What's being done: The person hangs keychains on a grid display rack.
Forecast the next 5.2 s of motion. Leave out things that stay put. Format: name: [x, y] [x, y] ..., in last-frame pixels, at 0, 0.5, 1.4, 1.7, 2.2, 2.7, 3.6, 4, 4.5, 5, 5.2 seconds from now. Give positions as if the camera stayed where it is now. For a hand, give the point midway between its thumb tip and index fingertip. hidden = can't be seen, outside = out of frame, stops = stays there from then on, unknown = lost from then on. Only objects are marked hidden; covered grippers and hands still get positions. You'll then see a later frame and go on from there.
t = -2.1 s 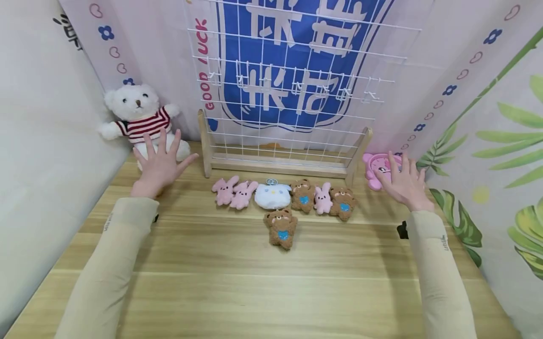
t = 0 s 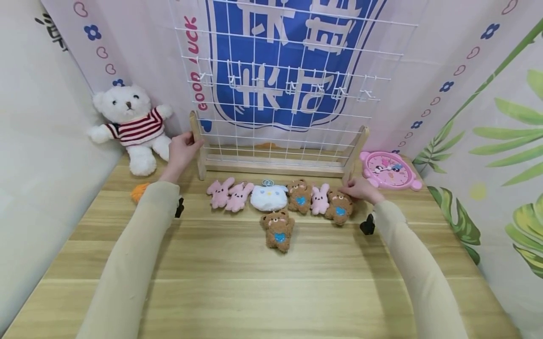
brown bear keychain: [339, 207] [339, 209] [341, 209] [343, 208] [351, 184] [356, 155] [361, 124] [354, 125] [353, 128] stops
right hand: [335, 193] [332, 193] [341, 182] [346, 178] [353, 164] [362, 126] [365, 87] [359, 89] [358, 91] [362, 93] [369, 97]

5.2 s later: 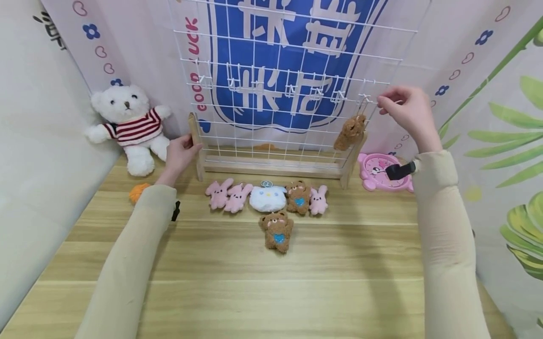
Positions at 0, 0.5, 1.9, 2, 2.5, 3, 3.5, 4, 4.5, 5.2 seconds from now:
pink bunny keychain: [318, 201] [318, 201] [318, 202] [318, 202] [318, 202] [320, 201] [323, 200] [324, 180] [331, 136] [335, 125]
right hand: [368, 100] [353, 145] [307, 188] [307, 188] [307, 184] [313, 177] [318, 173] [324, 154] [336, 104] [339, 91]

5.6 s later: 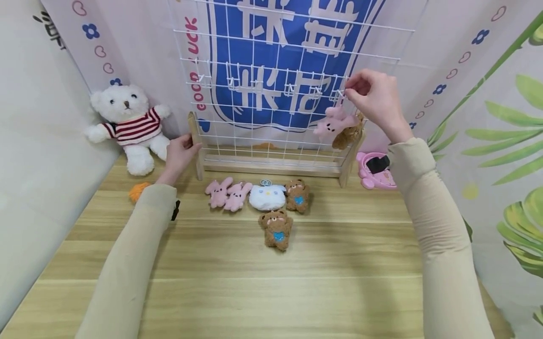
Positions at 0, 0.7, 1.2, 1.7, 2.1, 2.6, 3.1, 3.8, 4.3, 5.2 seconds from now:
brown bear keychain: [297, 196] [297, 196] [297, 196] [297, 196] [297, 196] [297, 196] [296, 197] [298, 198] [300, 192] [301, 175]
right hand: [340, 89] [340, 92] [338, 93] [330, 104] [301, 156] [293, 171] [290, 181] [286, 184] [295, 177] [300, 159]

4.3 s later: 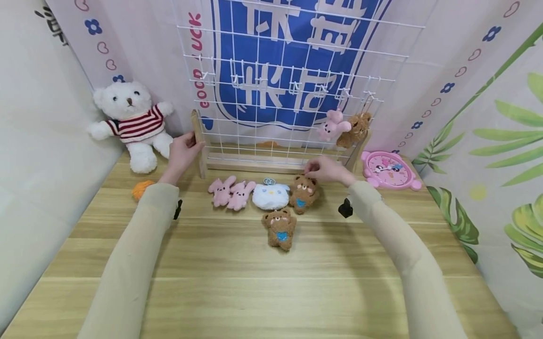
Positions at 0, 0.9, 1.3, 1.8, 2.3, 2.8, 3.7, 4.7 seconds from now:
brown bear keychain: [304, 192] [306, 175] [315, 140] [328, 113] [322, 118] [313, 126] stops
right hand: [299, 176] [304, 159] [314, 123] [328, 85] [324, 88] [321, 91] [291, 140] [266, 178]

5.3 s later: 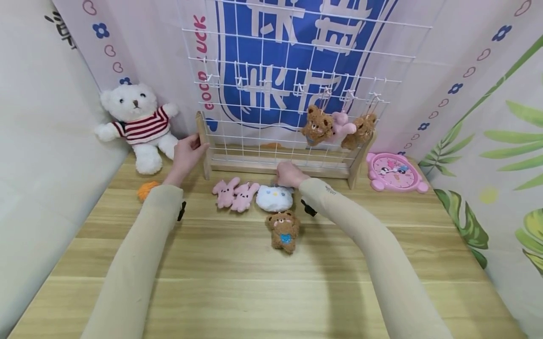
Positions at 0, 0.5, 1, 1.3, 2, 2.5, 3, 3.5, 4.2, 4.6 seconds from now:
white cat plush keychain: [274, 198] [274, 199] [274, 199] [274, 198] [274, 199] [273, 198] [282, 182] [286, 160] [283, 128] [289, 123]
right hand: [274, 179] [275, 181] [279, 182] [279, 181] [272, 176] [269, 172] [274, 163] [281, 131] [281, 87] [288, 80]

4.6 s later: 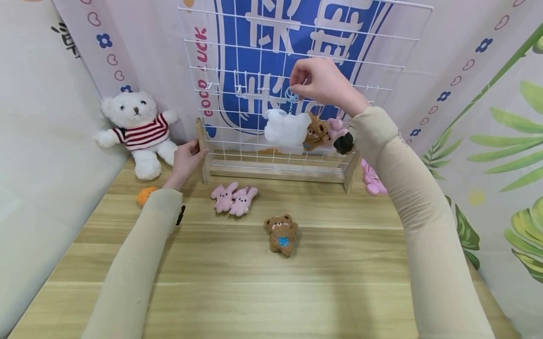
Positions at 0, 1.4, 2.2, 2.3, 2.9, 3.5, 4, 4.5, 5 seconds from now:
pink bunny keychain: [243, 202] [243, 202] [243, 202] [243, 202] [243, 202] [242, 202] [242, 203] [241, 205] [252, 194]
right hand: [285, 88] [292, 93] [265, 136] [259, 152] [247, 182] [243, 188] [243, 186] [239, 176] [246, 171]

